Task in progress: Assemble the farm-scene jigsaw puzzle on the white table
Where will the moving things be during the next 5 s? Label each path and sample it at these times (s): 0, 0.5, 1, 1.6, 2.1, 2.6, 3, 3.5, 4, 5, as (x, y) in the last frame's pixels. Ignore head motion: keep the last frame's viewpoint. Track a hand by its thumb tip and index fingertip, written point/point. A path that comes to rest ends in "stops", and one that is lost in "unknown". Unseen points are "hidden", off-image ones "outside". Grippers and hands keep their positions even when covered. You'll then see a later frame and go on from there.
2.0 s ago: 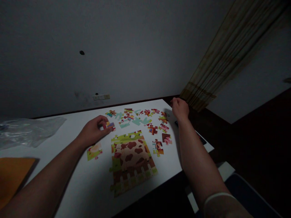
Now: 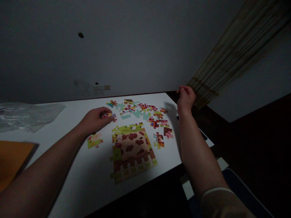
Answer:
left hand: (115, 117)/(111, 114) (111, 114)/(110, 112) (112, 117)/(112, 114) (109, 116)/(112, 112) (108, 113)/(109, 106) (109, 116)/(112, 110) (110, 115)/(112, 112) (110, 115)/(110, 109) (108, 114)/(108, 107) (109, 115)/(108, 110)
right hand: (181, 89)/(176, 86) (164, 100)/(162, 96) (150, 111)/(146, 108) (148, 111)/(147, 113) (147, 112)/(147, 114) (147, 112)/(145, 112) (157, 100)/(156, 100) (165, 95)/(162, 100) (167, 98)/(168, 106) (158, 121)/(161, 117)

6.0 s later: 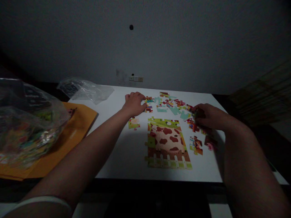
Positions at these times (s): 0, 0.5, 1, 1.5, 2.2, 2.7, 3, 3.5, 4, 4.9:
green and brown puzzle piece: (198, 114) (153, 119) (139, 122) (141, 125) (143, 132) (144, 134) (142, 141) (140, 145) stops
right hand: (195, 119)/(192, 112) (154, 120)/(150, 117) (143, 120)/(140, 116) (141, 127)/(140, 120) (146, 111)/(140, 119) (153, 134)/(147, 129) (150, 141)/(146, 136) (148, 147)/(147, 141) (150, 134)/(145, 136) (147, 147)/(141, 141)

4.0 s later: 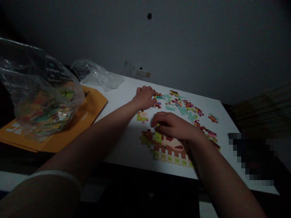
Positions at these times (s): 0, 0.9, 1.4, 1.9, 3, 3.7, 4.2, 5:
green and brown puzzle piece: (147, 137) (146, 137) (142, 132) (139, 130) (143, 126) (143, 106) (141, 105) (155, 96)
assembled cow puzzle section: (172, 143) (172, 143) (168, 146) (168, 146) (168, 138) stops
left hand: (155, 99)/(156, 96) (155, 99)/(156, 96) (155, 99)/(156, 96) (155, 100)/(157, 96) (147, 92)/(154, 91) (147, 87)/(151, 87) (146, 87)/(149, 85) (147, 86)/(148, 85)
right hand: (158, 128)/(153, 130) (153, 141)/(149, 134) (149, 135)/(145, 127) (146, 132)/(141, 124) (147, 126)/(145, 120) (146, 106)/(144, 100) (145, 105)/(146, 103) (160, 94)/(156, 89)

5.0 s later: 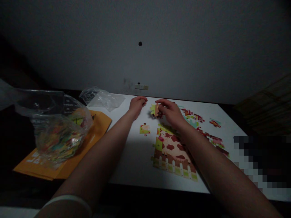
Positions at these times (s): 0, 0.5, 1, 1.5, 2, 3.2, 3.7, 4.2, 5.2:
green and brown puzzle piece: (155, 110) (176, 111) (181, 111) (182, 111) (187, 106) (190, 105) (191, 105) (207, 104) (195, 107)
left hand: (146, 101)/(147, 100) (148, 103)/(149, 102) (150, 105)/(151, 105) (150, 106)/(152, 106) stops
right hand: (158, 107)/(154, 103) (181, 106)/(179, 108) (184, 106)/(182, 109) (186, 106)/(184, 108) (190, 103)/(189, 100) (192, 106)/(191, 102) (194, 104)/(193, 101) (207, 102)/(211, 101) (198, 104)/(198, 101)

